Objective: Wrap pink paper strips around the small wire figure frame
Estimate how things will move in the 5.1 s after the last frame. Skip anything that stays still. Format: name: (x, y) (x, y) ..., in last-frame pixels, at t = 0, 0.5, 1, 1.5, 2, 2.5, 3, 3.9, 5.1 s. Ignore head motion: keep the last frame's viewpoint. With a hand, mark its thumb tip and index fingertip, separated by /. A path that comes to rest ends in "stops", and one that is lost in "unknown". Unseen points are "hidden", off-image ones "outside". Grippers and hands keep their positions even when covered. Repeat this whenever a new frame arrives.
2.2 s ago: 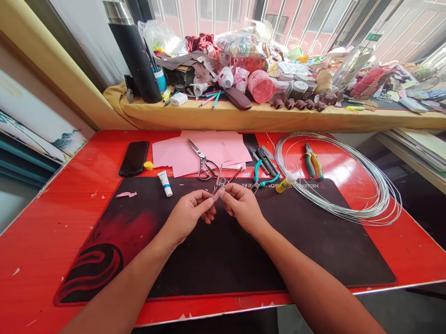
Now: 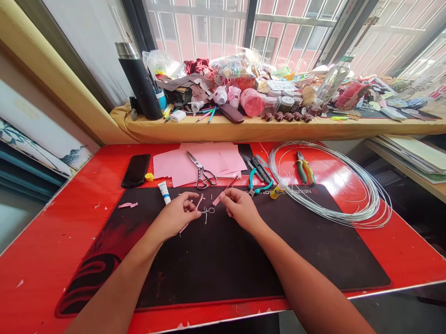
small pink paper strip: (217, 200) (216, 202) (213, 205) (210, 204) (182, 184) (179, 184) (178, 183) (173, 180) (175, 182)
metal scissors: (200, 170) (200, 170) (200, 170) (200, 170) (196, 167) (196, 167) (198, 168) (183, 180) (183, 206)
left hand: (203, 212)/(200, 198) (198, 211)/(199, 198) (211, 207)/(213, 203) (210, 203)/(212, 202) (182, 180)/(184, 182) (177, 181)/(178, 182) (174, 179)/(175, 181) (172, 177)/(173, 179) (172, 177)/(177, 181)
right hand: (218, 194)/(220, 202) (216, 196)/(219, 203) (212, 204)/(213, 212) (212, 202)/(213, 208) (204, 181)/(205, 176) (205, 180)/(204, 176) (202, 178)/(204, 169) (198, 191)/(198, 181) (183, 228)/(187, 203)

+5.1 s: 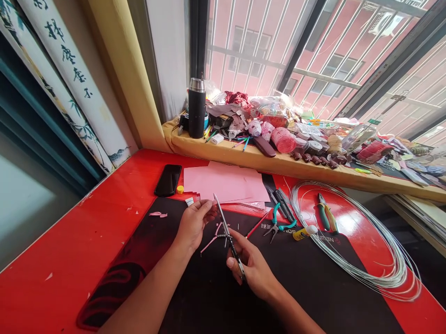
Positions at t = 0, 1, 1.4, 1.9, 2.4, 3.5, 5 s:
small pink paper strip: (214, 204) (214, 205) (215, 206) (218, 205) (222, 205) (247, 229) (291, 280)
metal scissors: (228, 235) (227, 237) (228, 237) (236, 211) (239, 186) (234, 195) (234, 195)
left hand: (215, 200)/(214, 203) (217, 203)/(215, 205) (217, 202)/(214, 205) (218, 203)/(214, 202) (219, 204)/(213, 204) (239, 226)/(235, 222) (246, 253)/(250, 257)
right hand: (226, 257)/(220, 228) (223, 257)/(220, 228) (223, 257)/(221, 229) (230, 228)/(232, 209) (238, 201)/(241, 187) (242, 226)/(238, 228) (305, 242)/(306, 235)

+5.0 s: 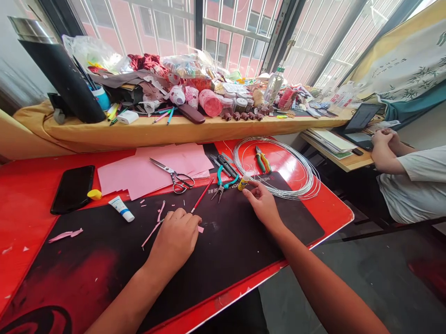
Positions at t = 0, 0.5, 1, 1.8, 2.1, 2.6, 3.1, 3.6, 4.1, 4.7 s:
yellow glue stick: (243, 183) (241, 184) (227, 202) (206, 223) (206, 223) (215, 217) (225, 191) (228, 194) (227, 197) (225, 199)
pink paper sheet: (115, 176) (115, 176) (115, 176) (115, 176) (115, 176) (115, 176) (115, 176) (115, 176) (115, 176) (122, 169)
left hand: (193, 224)/(200, 225) (196, 223)/(198, 227) (202, 220)/(206, 221) (209, 222)/(209, 215) (206, 218)/(202, 214) (208, 220)/(202, 218) (188, 207)/(188, 202) (207, 231)/(211, 229) (183, 208)/(189, 202) (148, 186)/(153, 187)
right hand: (244, 189)/(246, 183) (240, 185)/(240, 185) (226, 209)/(226, 205) (211, 229)/(210, 225) (210, 229)/(210, 221) (218, 213)/(215, 213) (228, 184)/(228, 192) (232, 184)/(234, 196) (228, 187)/(230, 197) (226, 190)/(225, 197)

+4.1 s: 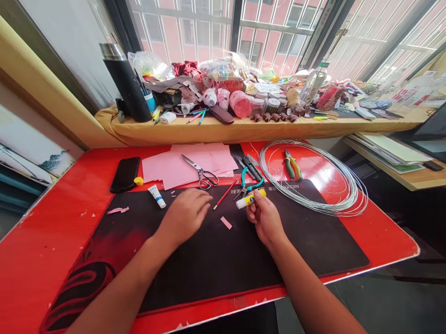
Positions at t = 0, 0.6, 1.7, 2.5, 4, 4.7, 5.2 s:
small pink paper strip: (226, 223) (226, 223) (226, 223) hidden (244, 260) (230, 254) (234, 225)
yellow glue stick: (251, 199) (247, 201) (247, 201) (355, 232) (290, 232) (265, 220) (256, 196)
pink paper sheet: (154, 168) (160, 161) (172, 152) (252, 249) (253, 246) (235, 241) (236, 240)
left hand: (207, 203)/(212, 199) (178, 178)/(182, 180) (146, 133)/(149, 141) (292, 314)/(285, 300) (231, 243)/(236, 248) (224, 250)/(231, 242) (227, 219)/(234, 210)
right hand: (252, 189)/(253, 199) (250, 191)/(248, 199) (251, 191)/(248, 200) (368, 218)/(345, 222) (300, 225)/(288, 227) (269, 210)/(263, 214) (257, 186)/(259, 197)

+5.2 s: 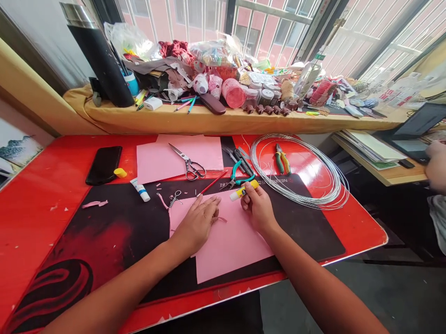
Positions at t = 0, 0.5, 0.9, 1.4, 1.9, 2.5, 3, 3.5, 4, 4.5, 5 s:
small pink paper strip: (222, 219) (220, 205) (225, 208) (225, 210) (224, 209) (223, 209) (224, 209) stops
yellow glue stick: (244, 190) (242, 184) (243, 187) (239, 189) (236, 198) (235, 202) (230, 197) (236, 199) stops
pink paper sheet: (223, 234) (221, 221) (217, 220) stops
left hand: (214, 214)/(222, 205) (214, 203)/(217, 204) (216, 207)/(218, 209) (216, 216)/(222, 212) (215, 218)/(221, 210) stops
right hand: (245, 181)/(247, 191) (242, 176)/(244, 184) (243, 180)/(246, 189) (238, 183)/(240, 191) (228, 199)/(233, 200) (227, 203)/(230, 201) (224, 199)/(228, 199) (228, 200)/(232, 199) stops

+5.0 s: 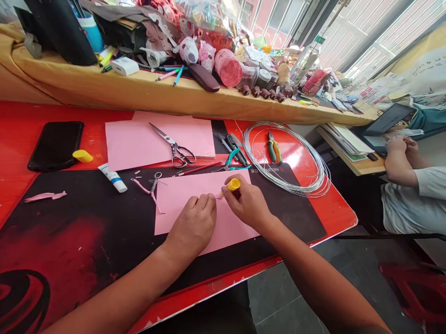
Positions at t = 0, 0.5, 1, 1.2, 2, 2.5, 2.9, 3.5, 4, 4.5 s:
small pink paper strip: (220, 196) (221, 196) (221, 198) (219, 197) (219, 197) (220, 199) (219, 199) (225, 202) (224, 205) (228, 204)
yellow glue stick: (232, 186) (233, 185) (238, 185) (229, 185) (234, 186) (240, 191) (251, 189) (252, 191) stops
left hand: (209, 210)/(215, 202) (208, 210)/(213, 203) (208, 210)/(214, 200) (208, 210)/(214, 200) (208, 210)/(213, 202) (207, 209)/(214, 200) (210, 198)/(212, 200) (218, 209)/(218, 213) (219, 211)/(219, 212) (222, 202)/(229, 199)
right hand: (224, 188)/(227, 187) (225, 188)/(229, 187) (232, 186)/(234, 186) (222, 187)/(224, 186) (226, 189)/(229, 189) (232, 193)/(235, 193) (249, 184)/(248, 187) (251, 185)/(249, 188) stops

